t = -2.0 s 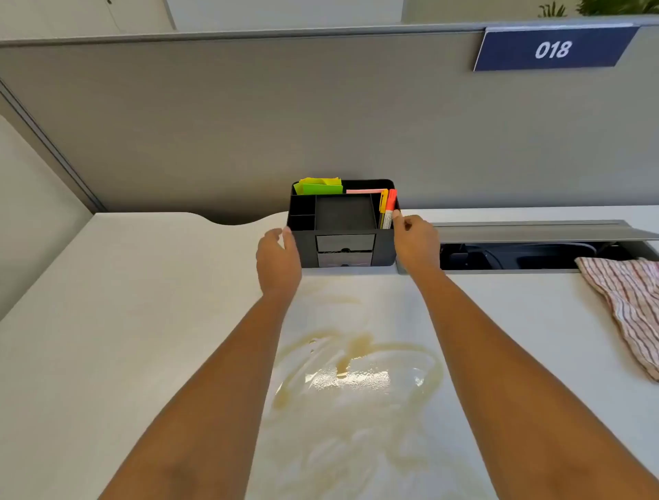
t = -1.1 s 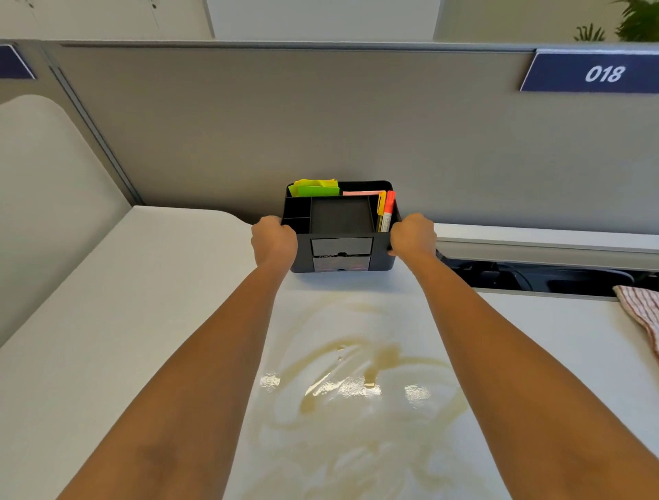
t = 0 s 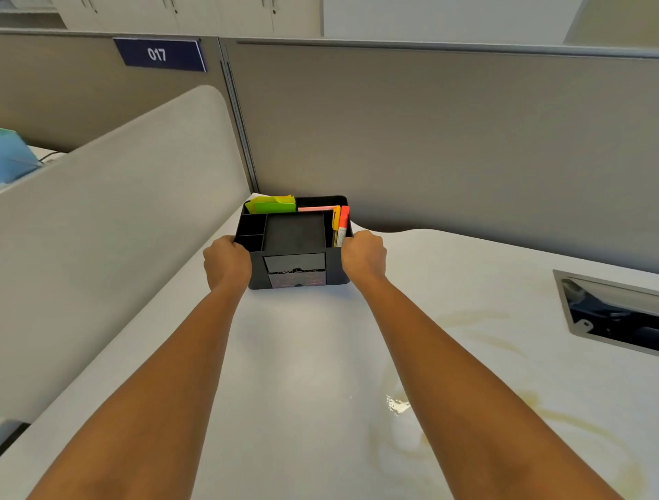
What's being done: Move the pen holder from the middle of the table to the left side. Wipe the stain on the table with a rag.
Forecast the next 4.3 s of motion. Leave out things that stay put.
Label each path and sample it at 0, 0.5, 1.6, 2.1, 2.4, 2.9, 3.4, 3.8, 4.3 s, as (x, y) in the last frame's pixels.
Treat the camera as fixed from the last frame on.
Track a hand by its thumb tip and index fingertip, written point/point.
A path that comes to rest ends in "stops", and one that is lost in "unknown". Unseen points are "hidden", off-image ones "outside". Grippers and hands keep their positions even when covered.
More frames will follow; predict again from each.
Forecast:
black pen holder with drawers: (295, 242) (279, 240) stops
red and white striped rag: hidden hidden outside outside outside (632, 447) (628, 441) (643, 404) (597, 411)
left hand: (225, 248)/(235, 244) (330, 246)/(323, 224) (428, 312)/(422, 292) (432, 311)/(425, 292) (422, 317)/(415, 298) (379, 338)/(374, 315) (377, 339)/(374, 315) (378, 338)/(376, 311) (376, 336)/(374, 309)
right hand: (349, 235)/(350, 243) (455, 237)/(445, 244) outside outside outside (467, 371)/(498, 339) (480, 365)/(489, 333) (533, 348)/(541, 327) (483, 358)/(478, 337)

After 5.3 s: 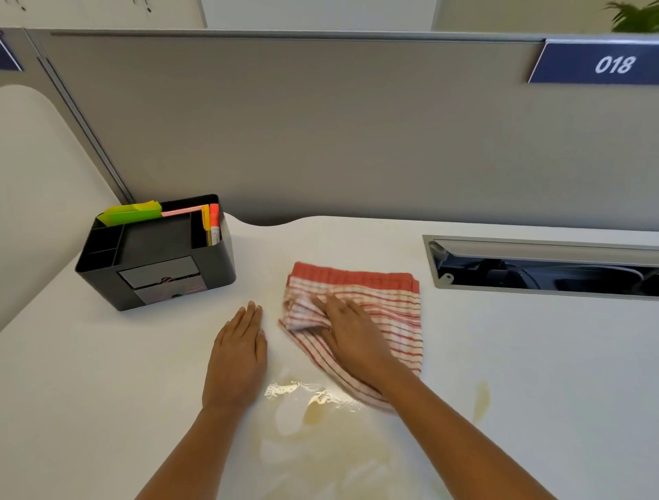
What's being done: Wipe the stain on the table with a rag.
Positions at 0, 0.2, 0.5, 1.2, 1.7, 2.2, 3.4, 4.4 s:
red and white striped rag: (356, 328) (379, 303) (336, 263) (398, 295) (380, 294) (390, 329) (330, 365) (316, 402)
left hand: (257, 331)/(255, 304) (257, 332)/(257, 305) (259, 331)/(259, 303) (257, 331)/(257, 302) (256, 328)/(257, 301) (249, 324)/(246, 298) (277, 352)/(243, 308) (336, 337)/(318, 308)
right hand: (320, 318)/(319, 295) (352, 286)/(354, 273) (301, 252)/(303, 237) (367, 276)/(378, 259) (341, 273)/(350, 256) (357, 307)/(362, 294) (308, 331)/(307, 326) (593, 381)/(583, 364)

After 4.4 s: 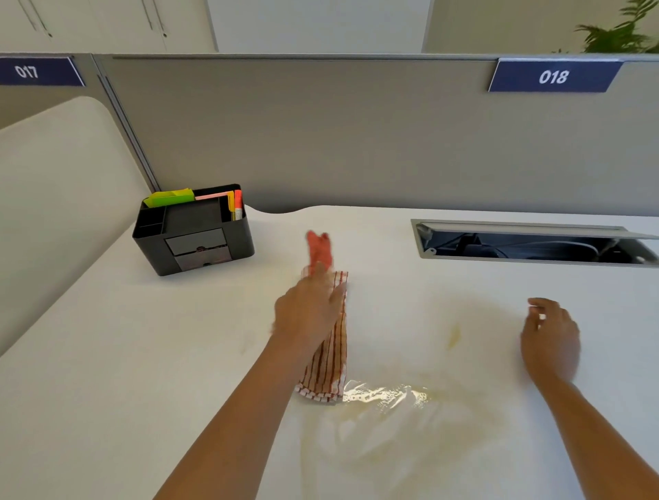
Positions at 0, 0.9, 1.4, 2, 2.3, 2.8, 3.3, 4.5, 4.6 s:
red and white striped rag: (324, 325) (356, 336) (329, 311) (285, 362) (293, 324) (287, 394) (202, 373) (290, 394) (275, 362)
left hand: (339, 275)/(325, 258) (367, 312)/(360, 282) (334, 289)/(341, 261) (288, 341)/(291, 306) (299, 304)/(304, 281) (296, 368)/(300, 329) (208, 355)/(212, 332) (298, 375)/(304, 345) (283, 345)/(286, 320)
right hand: (539, 315)/(533, 305) (530, 326)/(533, 319) (527, 324)/(529, 314) (527, 327)/(532, 317) stops

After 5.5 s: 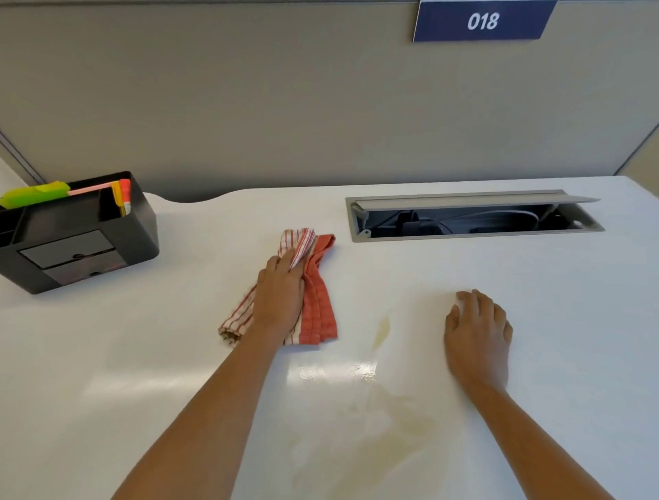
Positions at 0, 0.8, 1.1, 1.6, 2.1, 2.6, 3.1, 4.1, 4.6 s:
red and white striped rag: (287, 293) (283, 338) (332, 363) (331, 390) (348, 441) (326, 449) (432, 402) (259, 428) (171, 389)
left hand: (298, 272)/(302, 252) (295, 314)/(304, 289) (348, 335)/(355, 304) (260, 349)/(265, 320) (186, 393)/(196, 365) (185, 389)/(194, 362) (184, 389)/(194, 361) (151, 366)/(188, 357) (134, 324)/(153, 301)
right hand: (459, 315)/(464, 300) (464, 314)/(465, 300) (463, 313)/(465, 299) (299, 355)/(355, 327) (323, 432)/(309, 366) (300, 434)/(269, 375) (407, 383)/(399, 331) (232, 416)/(201, 385) (138, 390)/(126, 373)

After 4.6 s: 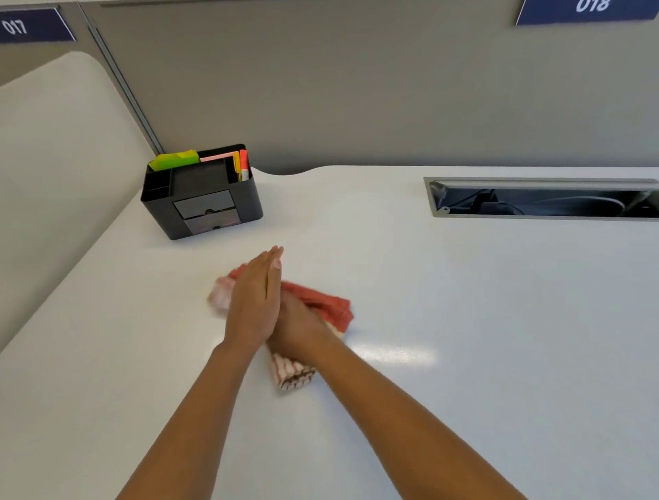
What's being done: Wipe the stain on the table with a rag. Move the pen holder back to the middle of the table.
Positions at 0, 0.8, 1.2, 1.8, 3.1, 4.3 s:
black pen holder with drawers: (202, 191) (202, 191) (202, 191) (202, 191) (203, 186) (364, 152)
red and white striped rag: (288, 320) (466, 348) (448, 277) (517, 304) (452, 270) (452, 270)
left hand: (273, 261)/(280, 247) (312, 284)/(313, 268) (330, 282)/(330, 265) (330, 283)/(330, 265) (154, 182)/(146, 170) (312, 151)/(320, 150)
right hand: (264, 316)/(253, 303) (438, 334)/(412, 300) (431, 262)/(420, 236) (499, 285)/(512, 254) (245, 164)/(255, 175) (415, 149)/(414, 155)

